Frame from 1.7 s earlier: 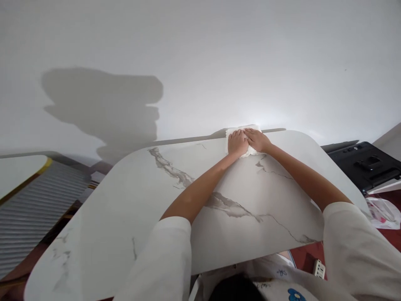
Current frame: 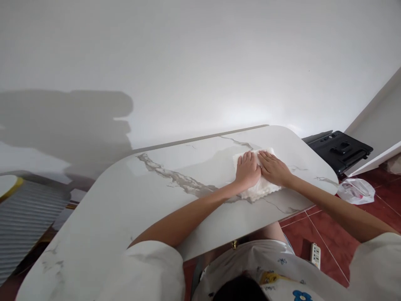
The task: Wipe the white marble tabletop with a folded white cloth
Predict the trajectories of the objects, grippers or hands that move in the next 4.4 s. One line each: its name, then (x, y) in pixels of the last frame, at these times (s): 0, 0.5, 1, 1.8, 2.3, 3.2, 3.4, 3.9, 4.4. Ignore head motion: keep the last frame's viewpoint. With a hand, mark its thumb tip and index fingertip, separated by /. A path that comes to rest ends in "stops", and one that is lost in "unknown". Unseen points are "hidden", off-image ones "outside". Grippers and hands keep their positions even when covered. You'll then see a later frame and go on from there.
folded white cloth: (258, 174) (239, 144) (254, 141) (262, 209) (279, 176) (249, 138) (255, 136) (265, 164) (290, 197)
left hand: (257, 165)/(255, 154) (238, 137)/(237, 132) (255, 135)/(253, 129) (261, 208)/(257, 181) (282, 171)/(276, 157) (250, 131)/(250, 126) (256, 132)/(255, 126) (266, 158)/(263, 147) (292, 194)/(284, 172)
right hand: (260, 166)/(256, 154) (241, 139)/(238, 131) (257, 136)/(255, 129) (268, 206)/(260, 183) (281, 172)/(277, 157) (251, 132)/(249, 126) (257, 133)/(255, 126) (268, 159)/(263, 148) (295, 189)/(284, 171)

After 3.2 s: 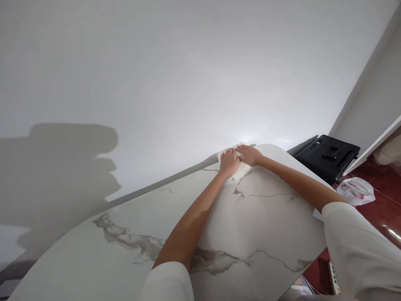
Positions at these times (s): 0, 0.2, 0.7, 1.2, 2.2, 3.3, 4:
folded white cloth: (237, 163) (244, 160) (260, 195) (298, 240) (239, 168) (270, 184) (308, 194)
left hand: (237, 156)/(236, 150) (244, 157)/(242, 149) (260, 189)/(255, 175) (299, 237)/(284, 204) (237, 161)/(234, 153) (271, 177)/(264, 164) (308, 187)/(296, 171)
right hand: (239, 156)/(235, 149) (246, 156)/(242, 149) (263, 190)/(255, 175) (301, 227)/(284, 206) (239, 162)/(234, 153) (272, 177)/(264, 165) (308, 187)/(297, 172)

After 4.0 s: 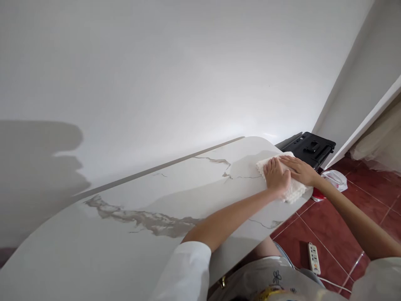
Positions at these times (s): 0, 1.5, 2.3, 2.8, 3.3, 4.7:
folded white cloth: (285, 176) (190, 166) (35, 264) outside (79, 291) (116, 241)
left hand: (285, 170)/(277, 158) (182, 163)/(187, 158) (21, 259)/(47, 230) outside (57, 286)/(69, 255) (107, 234)/(118, 211)
right hand: (285, 170)/(277, 159) (185, 164)/(184, 156) (16, 264)/(44, 229) outside (68, 283)/(64, 257) (107, 240)/(114, 214)

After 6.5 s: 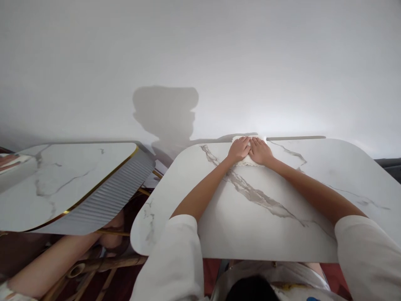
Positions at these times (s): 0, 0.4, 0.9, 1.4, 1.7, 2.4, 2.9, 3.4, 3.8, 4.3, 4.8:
folded white cloth: (249, 150) (247, 177) (239, 220) (238, 220) (248, 236) (256, 151) (271, 155) (256, 221) (290, 239) (283, 178) (270, 147)
left hand: (248, 145)/(251, 139) (246, 168)/(251, 157) (237, 211)/(240, 190) (236, 209)/(240, 188) (246, 226)/(248, 200) (255, 144)/(256, 139) (270, 150)/(270, 143) (253, 210)/(254, 190) (288, 226)/(284, 202) (283, 171)/(285, 161) (270, 141)/(273, 140)
right hand: (250, 149)/(251, 139) (249, 173)/(250, 159) outside/(268, 288) unknown

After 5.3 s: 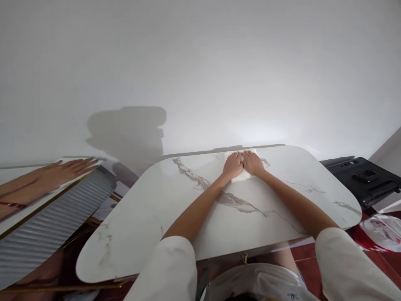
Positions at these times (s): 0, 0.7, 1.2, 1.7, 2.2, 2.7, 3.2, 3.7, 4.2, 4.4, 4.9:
folded white cloth: (242, 166) (264, 221) (258, 165) (249, 152) (251, 173) (277, 219) (275, 173) (261, 153) (276, 163) (279, 177) (304, 213)
left hand: (241, 160)/(243, 154) (260, 212)/(260, 191) (256, 157)/(259, 154) (248, 146)/(250, 146) (250, 167)/(253, 160) (278, 212)/(271, 192) (274, 167)/(275, 159) (260, 148)/(261, 145) (276, 157)/(276, 151) (278, 172)/(278, 163) (305, 212)/(297, 190)
right hand: (245, 158)/(242, 152) (269, 211)/(259, 195) (259, 159)/(256, 154) (250, 147)/(248, 145) (254, 169)/(253, 160) (280, 214)/(273, 195) (278, 167)/(273, 159) (262, 149)/(259, 144) (277, 158)/(274, 151) (281, 172)/(276, 162) (305, 206)/(295, 189)

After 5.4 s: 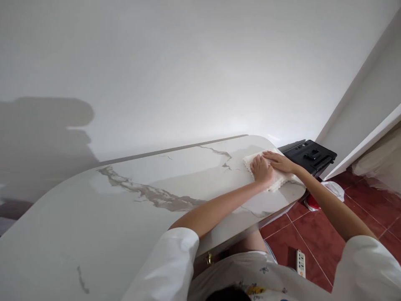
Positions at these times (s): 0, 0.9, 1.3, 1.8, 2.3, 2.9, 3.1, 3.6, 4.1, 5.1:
folded white cloth: (271, 170) (259, 144) (276, 158) (291, 187) (219, 216) outside outside (59, 197) (105, 175) outside
left hand: (267, 164)/(263, 156) (258, 139)/(257, 135) (277, 152)/(274, 146) (292, 184)/(287, 171) (213, 215)/(216, 194) outside/(41, 257) outside (44, 194)/(60, 181) (96, 170)/(108, 160) (7, 296)/(37, 257)
right hand: (268, 163)/(260, 156) (258, 138)/(254, 135) (277, 152)/(271, 146) (292, 182)/(285, 171) (217, 209)/(213, 191) (1, 300)/(29, 256) outside (49, 191)/(59, 179) (101, 168)/(108, 160) outside/(26, 264)

